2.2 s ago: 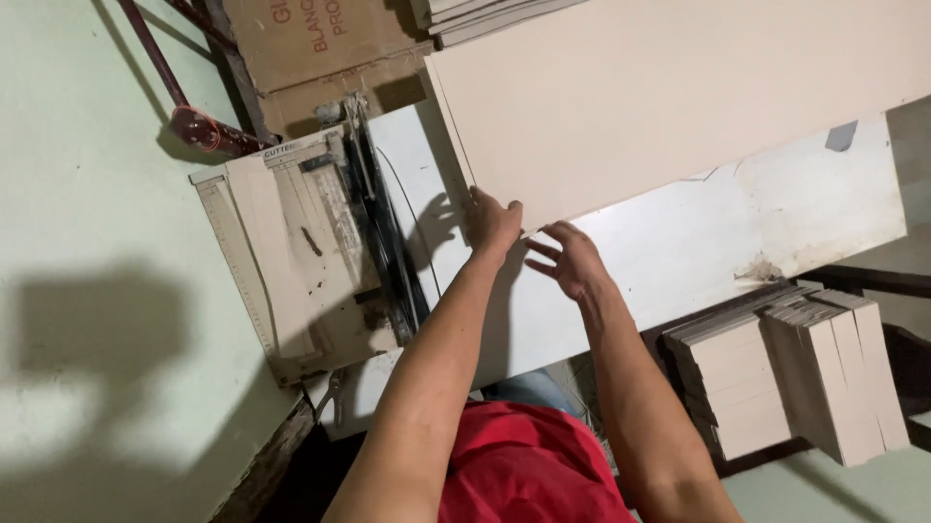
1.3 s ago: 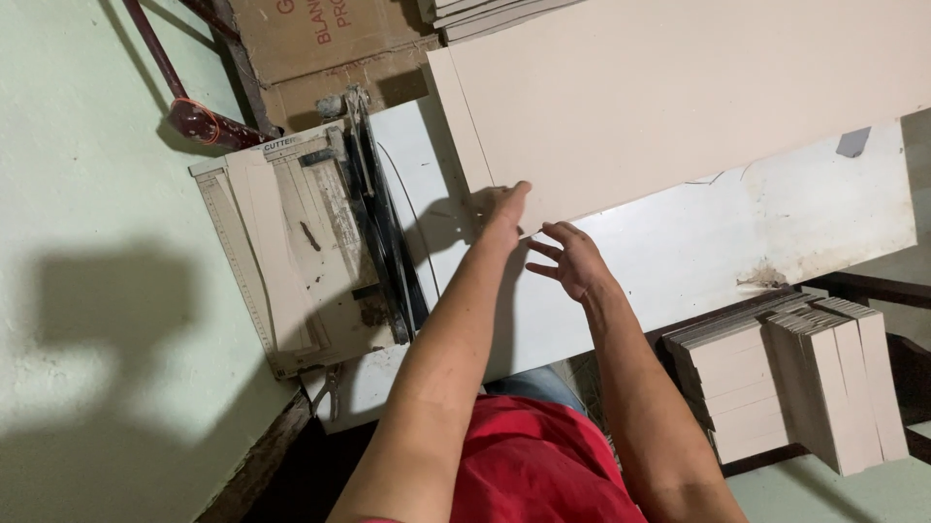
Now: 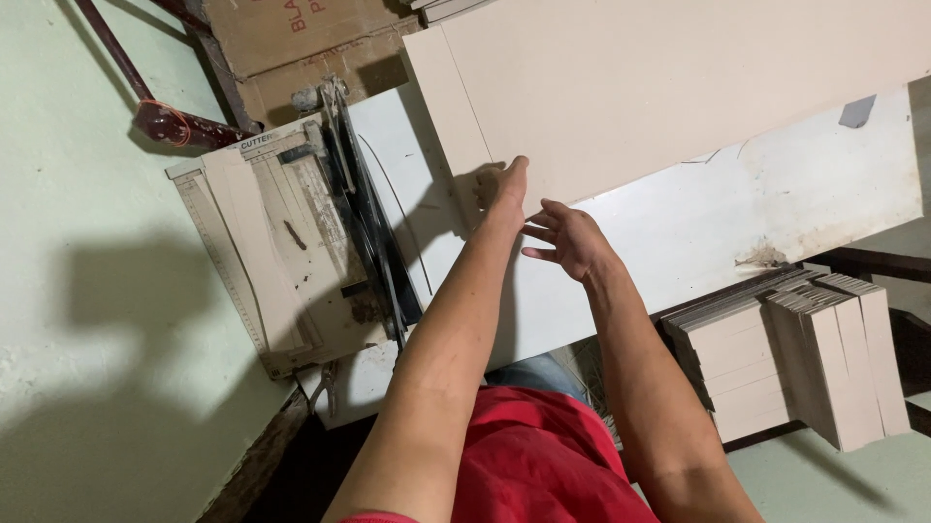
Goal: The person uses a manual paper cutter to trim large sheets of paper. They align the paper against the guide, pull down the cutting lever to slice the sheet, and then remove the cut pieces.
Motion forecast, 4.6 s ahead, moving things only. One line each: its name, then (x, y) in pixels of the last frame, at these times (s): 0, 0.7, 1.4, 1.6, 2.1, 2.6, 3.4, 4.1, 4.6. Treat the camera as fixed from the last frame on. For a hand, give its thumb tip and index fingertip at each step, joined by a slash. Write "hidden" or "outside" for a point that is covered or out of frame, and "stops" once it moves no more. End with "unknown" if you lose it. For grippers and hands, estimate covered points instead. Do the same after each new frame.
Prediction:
large beige paper sheet: (698, 76) (709, 63) (716, 36) (712, 43) (620, 164) (602, 190) (551, 171) (530, 187) (524, 180)
left hand: (530, 162)/(501, 177) (537, 136)/(514, 151) outside outside (290, 239)/(289, 231) (340, 312)/(335, 300) (357, 281)/(342, 242) (379, 284)/(354, 226) (375, 287)/(353, 224)
right hand: (540, 197)/(541, 212) (588, 168)/(582, 203) (596, 163)/(593, 191) (633, 174)/(627, 185) (547, 269)/(558, 281) (539, 288)/(543, 295) (492, 280)/(488, 281) (368, 402)/(402, 340) (404, 391)/(420, 339)

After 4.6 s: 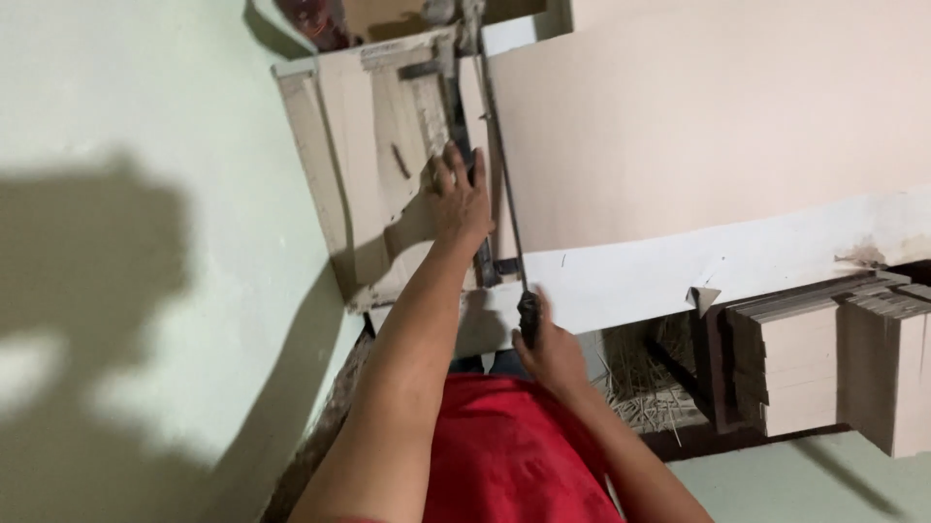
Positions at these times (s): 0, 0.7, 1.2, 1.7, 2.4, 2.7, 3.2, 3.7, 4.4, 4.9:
large beige paper sheet: (713, 119) (727, 122) (711, 117) (709, 123) (743, 116) (737, 124) (734, 147) (708, 131) (704, 125) (728, 119)
cutter lever with black handle: (511, 203) (518, 235) (518, 235) (515, 216) (519, 236) (519, 236) (519, 236) (519, 236) (519, 236) (503, 195)
beige paper strip: (477, 138) (365, 166) (366, 168) (366, 168) (366, 168) hidden hidden hidden hidden hidden
beige paper strip: hidden hidden hidden hidden (484, 158) (373, 163) (363, 158) hidden hidden hidden
left hand: (487, 226)/(477, 154) (387, 245)/(394, 249) (499, 226)/(482, 159) (489, 232)/(476, 158) (490, 218)/(480, 239) (410, 252)/(410, 251) (381, 171)/(331, 142) (373, 173)/(339, 139) (490, 223)/(476, 150) (484, 225)/(475, 152)
right hand: (518, 336)/(539, 284) (652, 229)/(651, 243) (604, 227)/(602, 240) (514, 355)/(542, 289) (592, 275)/(581, 265) (651, 221)/(652, 238) (632, 260)/(637, 274) (602, 244)/(595, 256) (550, 279)/(553, 266) (517, 325)/(532, 284)

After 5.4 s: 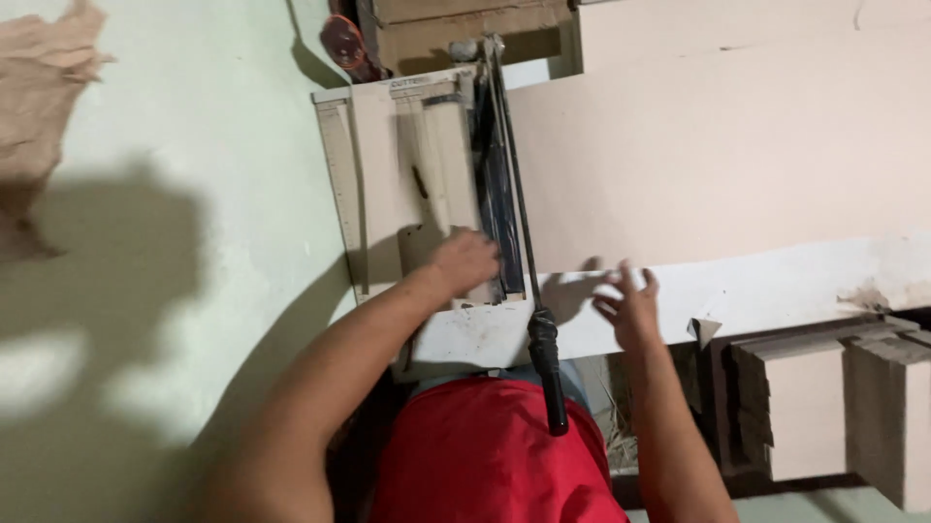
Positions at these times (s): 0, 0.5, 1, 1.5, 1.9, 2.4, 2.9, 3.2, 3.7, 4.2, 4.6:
large beige paper sheet: (720, 153) (715, 164) (702, 158) (710, 159) (718, 156) (718, 156) (718, 156) (726, 153) (716, 159) (716, 154) (709, 152)
cutter lever with black handle: (529, 254) (529, 254) (529, 254) (516, 210) (528, 250) stops
beige paper strip: (455, 186) (402, 182) (402, 182) (402, 182) (402, 182) hidden hidden hidden hidden hidden hidden
beige paper strip: hidden hidden hidden (499, 176) (498, 180) (404, 191) (404, 173) (408, 174) (410, 174) (412, 177) hidden
left hand: (481, 261)/(473, 271) (464, 230)/(468, 203) (500, 248)/(492, 179) (500, 245)/(494, 178) (512, 252)/(503, 256) (417, 253)/(409, 239) (427, 199)/(388, 180) (422, 197)/(387, 182) (437, 196)/(401, 180) (429, 192)/(394, 181) (425, 190)/(393, 184)
right hand: (626, 261)/(640, 268) (603, 262)/(599, 270) (555, 286)/(558, 283) (527, 344)/(543, 302) (532, 359)/(554, 311) (541, 344)/(549, 310) (641, 255)/(672, 266) (655, 257)/(663, 271) (614, 263)/(613, 269) stops

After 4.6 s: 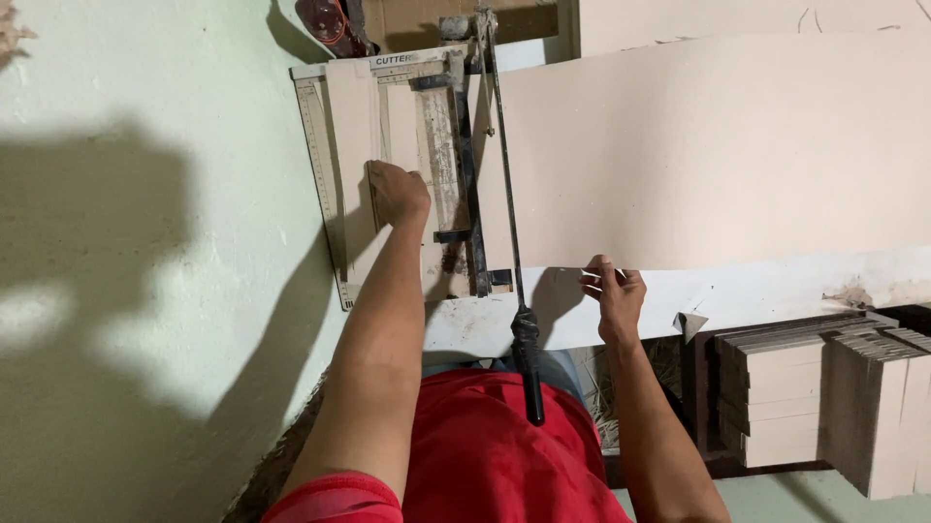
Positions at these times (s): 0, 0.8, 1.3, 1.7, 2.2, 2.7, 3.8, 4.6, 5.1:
large beige paper sheet: (706, 151) (704, 155) (698, 157) (700, 156) (701, 162) (710, 165) (735, 157) (705, 158) (713, 156)
cutter lever with black handle: (515, 244) (515, 244) (515, 244) (515, 244) (510, 226) (506, 201) (513, 248) (513, 248) (505, 200)
beige paper strip: hidden hidden hidden hidden hidden (489, 168) (344, 167) (337, 172) (337, 172)
left hand: (410, 177)/(377, 169) (355, 160)/(342, 152) (378, 180)/(338, 138) (492, 246)/(484, 180) (487, 244)/(479, 181) (482, 245)/(480, 180) (372, 243)/(381, 244) (486, 241)/(479, 171) (487, 241)/(482, 171)
right hand: (604, 258)/(600, 259) (605, 256)/(603, 261) (602, 256)/(601, 260) (601, 252)/(598, 260) (495, 368)/(527, 307) (507, 343)/(523, 300) (647, 255)/(643, 267) (557, 279)/(553, 281) (509, 339)/(525, 294)

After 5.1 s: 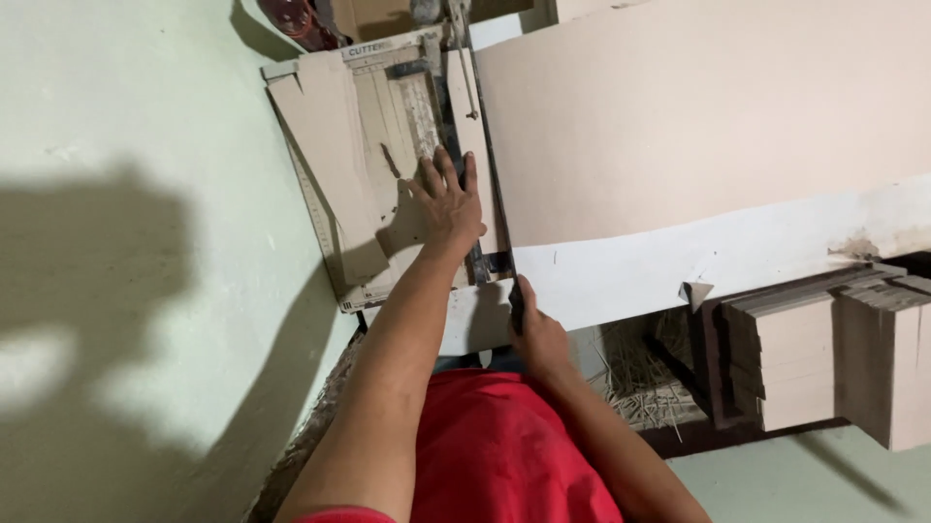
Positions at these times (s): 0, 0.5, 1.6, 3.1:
large beige paper sheet: (706, 113) (730, 107) (696, 107) (730, 105)
cutter lever with black handle: (495, 182) (510, 230) stops
beige paper strip: (476, 145) (428, 159) (366, 150) (366, 150)
left hand: (480, 226)/(468, 154) (452, 253)/(453, 265) (401, 169)/(351, 132) (447, 262)/(441, 271)
right hand: (512, 324)/(524, 276) (592, 258)/(587, 264) (588, 225)/(578, 238) (611, 244)/(620, 246)

